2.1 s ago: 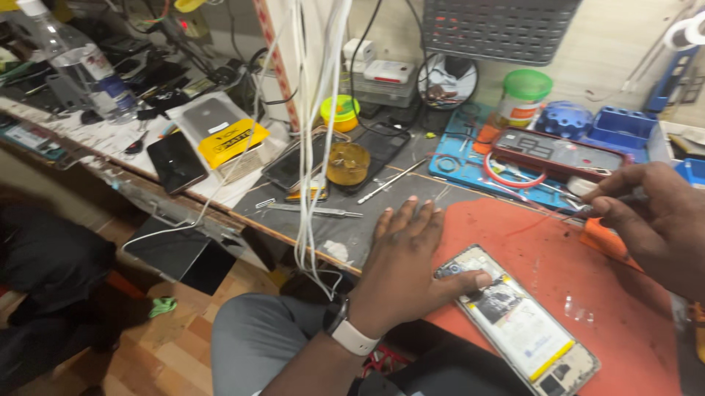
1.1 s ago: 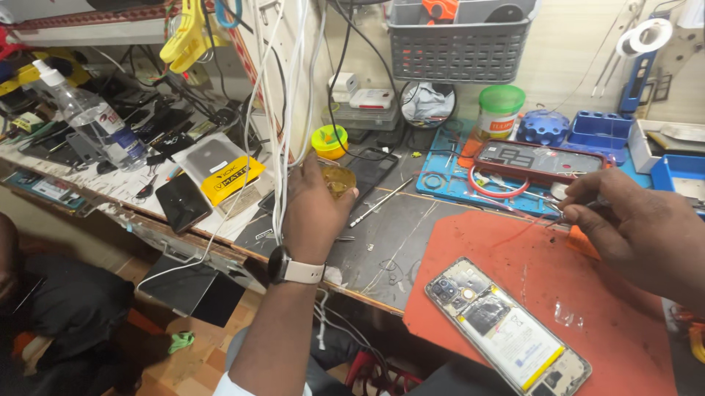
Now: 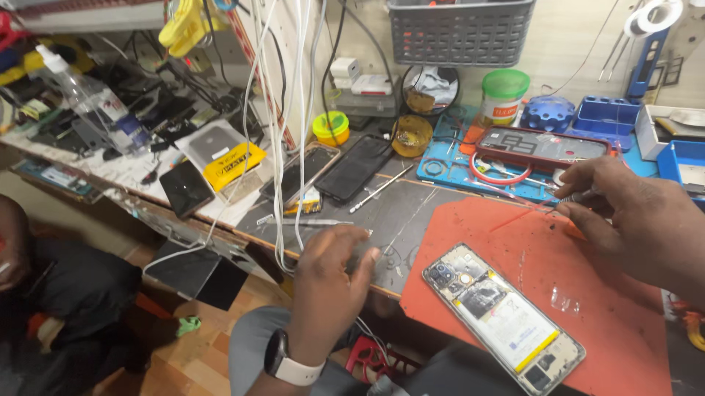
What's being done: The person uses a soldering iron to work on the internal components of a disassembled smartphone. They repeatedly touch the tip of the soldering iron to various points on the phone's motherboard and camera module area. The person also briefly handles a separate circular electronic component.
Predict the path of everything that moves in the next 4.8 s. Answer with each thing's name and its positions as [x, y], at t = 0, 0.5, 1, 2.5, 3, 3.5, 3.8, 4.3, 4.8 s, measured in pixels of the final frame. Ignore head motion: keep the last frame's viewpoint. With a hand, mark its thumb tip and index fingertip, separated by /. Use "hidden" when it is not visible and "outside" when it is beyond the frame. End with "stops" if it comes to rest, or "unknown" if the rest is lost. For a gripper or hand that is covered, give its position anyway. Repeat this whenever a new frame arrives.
silver precision screwdriver: [567, 201] [574, 199] [580, 193] [561, 192] outside outside outside outside [569, 174]
left hand: [381, 252]/[365, 231] [453, 344]/[411, 275] [444, 350]/[403, 275] [464, 385]/[452, 305] [475, 370]/[454, 283] [480, 333]/[444, 262] [468, 322]/[439, 262] [468, 331]/[438, 269] [352, 167]/[360, 160]
right hand: [565, 211]/[574, 185] [568, 202]/[578, 174] [566, 202]/[578, 178] [546, 198]/[563, 167] outside outside outside [693, 135]/outside [552, 180]/[579, 165]

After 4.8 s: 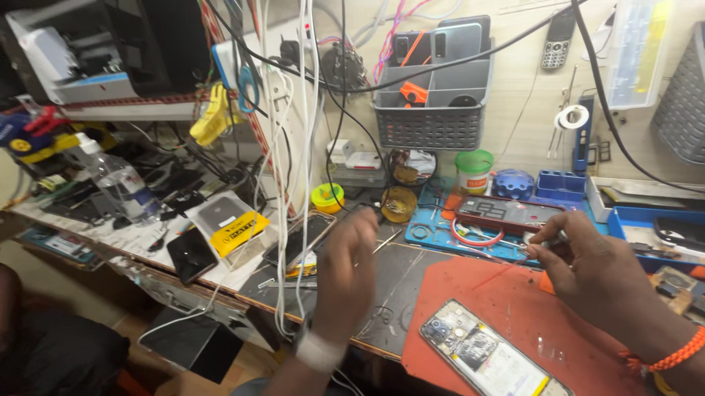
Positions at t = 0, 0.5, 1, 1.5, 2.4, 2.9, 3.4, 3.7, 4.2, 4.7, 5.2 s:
silver precision screwdriver: [542, 245] [557, 247] [555, 242] [559, 249] [562, 244] [564, 251] [551, 265] [518, 279] [511, 279] stops
gray ring magnet with metal bits: [343, 68] [350, 72] [351, 59] [343, 53] [365, 203] [457, 263] [456, 272] stops
left hand: [363, 236]/[368, 229] [360, 106]/[324, 105] [375, 73]/[324, 48] [365, 70]/[319, 45] [387, 205]/[367, 198] [452, 299]/[445, 238] [447, 301]/[445, 248] [427, 291]/[421, 289] [425, 296]/[419, 294] [426, 298]/[420, 294] [430, 301]/[423, 295]
right hand: [529, 250]/[549, 238] [540, 249]/[562, 241] [537, 249]/[556, 242] [541, 256]/[557, 247] [547, 249]/[569, 237] [551, 256]/[573, 244] [541, 269]/[560, 252] [515, 287]/[531, 275] [509, 290]/[522, 277] [513, 288]/[525, 277] [512, 284]/[525, 275]

